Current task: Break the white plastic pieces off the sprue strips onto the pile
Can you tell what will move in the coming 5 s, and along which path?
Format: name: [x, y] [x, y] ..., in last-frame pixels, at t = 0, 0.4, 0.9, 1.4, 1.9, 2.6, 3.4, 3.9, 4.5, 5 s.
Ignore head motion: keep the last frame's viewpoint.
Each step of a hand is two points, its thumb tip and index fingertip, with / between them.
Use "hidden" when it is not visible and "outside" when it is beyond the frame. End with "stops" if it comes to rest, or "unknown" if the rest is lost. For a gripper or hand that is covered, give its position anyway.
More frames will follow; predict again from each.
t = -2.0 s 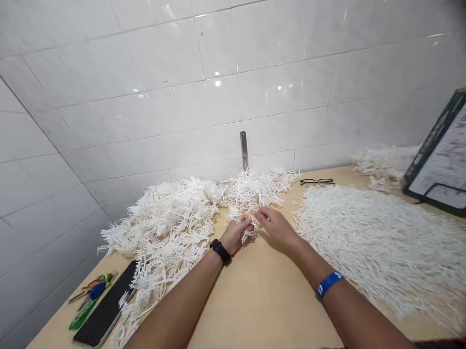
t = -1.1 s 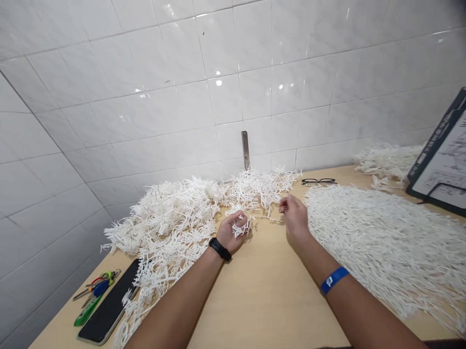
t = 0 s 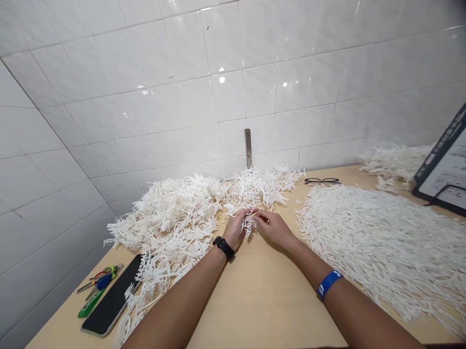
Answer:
white plastic sprue strip bunch: [249, 223] [251, 225] [251, 226] [254, 227] [250, 225] [240, 223] [245, 224] [249, 226] stops
left hand: [246, 210]/[254, 211] [257, 215]/[253, 223] [256, 218]/[253, 221] [259, 219]/[261, 214] [250, 213]/[256, 211] [240, 207]/[246, 215] [244, 208]/[251, 213] [250, 212]/[257, 212] [246, 212]/[249, 223] [249, 211]/[256, 216]
right hand: [255, 217]/[255, 224] [260, 208]/[264, 218] [251, 221]/[258, 227] [251, 223]/[249, 226] [246, 221]/[247, 228] [245, 227]/[250, 240] unknown

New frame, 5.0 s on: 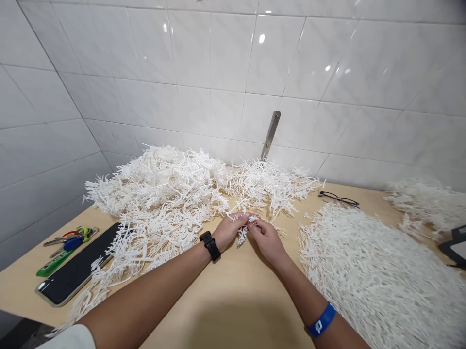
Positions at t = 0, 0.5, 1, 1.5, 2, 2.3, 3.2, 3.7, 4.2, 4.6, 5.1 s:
white plastic sprue strip bunch: [245, 230] [245, 230] [245, 230] [245, 230] [245, 228] [238, 222] [240, 226] [241, 227] [243, 234] [242, 231] [242, 228]
left hand: [251, 215]/[257, 220] [252, 216]/[260, 218] [251, 215]/[259, 217] [252, 215]/[260, 218] [250, 218]/[255, 221] [242, 209]/[242, 218] [244, 207]/[250, 215] [246, 208]/[249, 216] unknown
right hand: [249, 224]/[247, 230] [249, 225]/[246, 232] [249, 225]/[249, 235] [248, 226]/[247, 234] [248, 226]/[248, 236] [242, 232]/[250, 244] [280, 209]/[281, 219] [347, 206]/[348, 190] [245, 219]/[244, 228] [247, 224]/[248, 237] [320, 215]/[310, 206]

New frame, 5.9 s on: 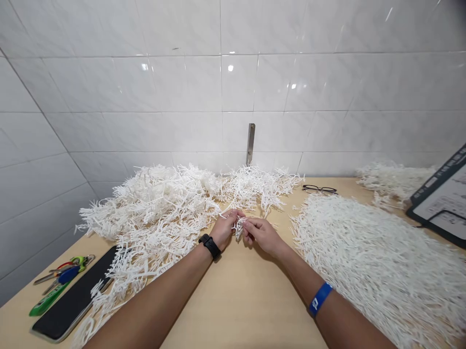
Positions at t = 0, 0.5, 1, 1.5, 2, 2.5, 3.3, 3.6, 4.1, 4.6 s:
white plastic sprue strip bunch: [240, 227] [238, 228] [239, 225] [242, 227] [231, 221] [239, 227] [240, 228] [239, 229] [236, 223] [240, 229]
left hand: [239, 210]/[242, 217] [239, 210]/[241, 218] [241, 210]/[246, 210] [244, 212]/[250, 215] [231, 206]/[234, 215] [242, 210]/[246, 214] [243, 212]/[247, 218] [235, 208]/[237, 215] [236, 207]/[242, 208] [245, 213]/[252, 211]
right hand: [242, 222]/[246, 237] [243, 223]/[246, 239] [254, 219]/[248, 211] [249, 216]/[244, 221] [247, 223]/[250, 233] [248, 217]/[247, 222] [246, 222]/[246, 231] [246, 224]/[247, 233] [246, 217]/[243, 226] [247, 217]/[248, 216]

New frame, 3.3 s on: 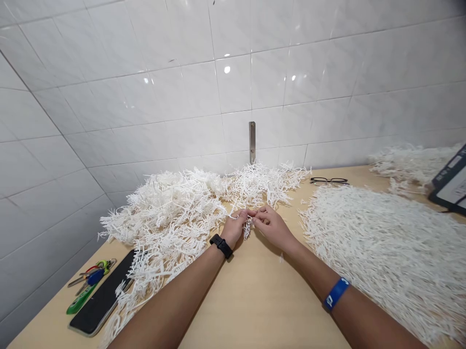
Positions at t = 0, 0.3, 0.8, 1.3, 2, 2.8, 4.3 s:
left hand: [249, 210]/[255, 216] [241, 206]/[245, 214] [242, 206]/[249, 207] [251, 211]/[259, 209] [239, 203]/[245, 212] unknown
right hand: [254, 220]/[254, 229] [254, 221]/[255, 230] [253, 215]/[251, 224] [254, 214]/[255, 214] [255, 218]/[255, 226] [253, 218]/[249, 223] [249, 231]/[253, 236]

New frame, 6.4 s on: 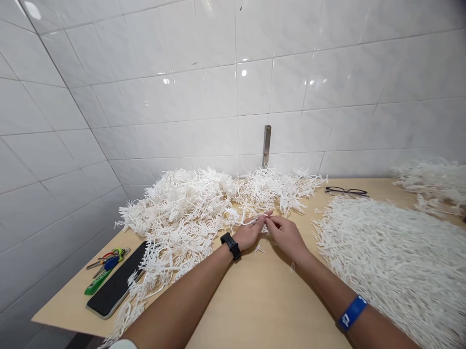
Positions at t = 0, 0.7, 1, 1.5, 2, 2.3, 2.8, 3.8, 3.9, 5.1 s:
white plastic sprue strip bunch: [264, 225] [259, 226] [253, 216] [261, 227] [259, 227] [253, 221] [258, 224] [253, 219] [257, 225] [245, 217]
left hand: [266, 217]/[274, 217] [261, 212]/[269, 222] [247, 203]/[259, 213] [263, 215]/[274, 215] [260, 212]/[267, 222] [249, 204]/[258, 214] [259, 211]/[271, 213] [249, 204]/[265, 212] [254, 208]/[270, 215] [244, 202]/[254, 217]
right hand: [266, 219]/[268, 232] [262, 226]/[265, 239] [265, 228]/[264, 238] [261, 222]/[260, 228] [262, 229]/[269, 241] [264, 233]/[263, 244] [262, 221]/[261, 223] [264, 225]/[260, 234] [262, 223]/[261, 228] unknown

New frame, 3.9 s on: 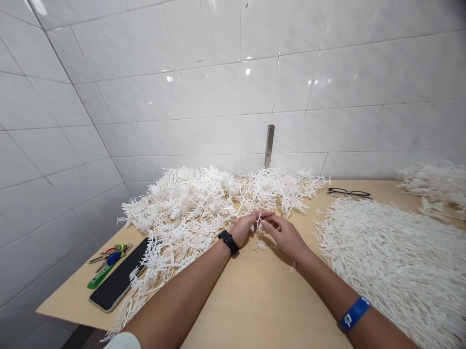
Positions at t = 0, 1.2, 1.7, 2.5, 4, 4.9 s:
white plastic sprue strip bunch: [258, 224] [247, 216] [257, 218] [251, 216] [245, 215] [250, 218]
left hand: [255, 207]/[271, 214] [245, 201]/[255, 216] [253, 205]/[270, 214] [245, 202]/[256, 211] [242, 203]/[253, 208] [249, 204]/[260, 211]

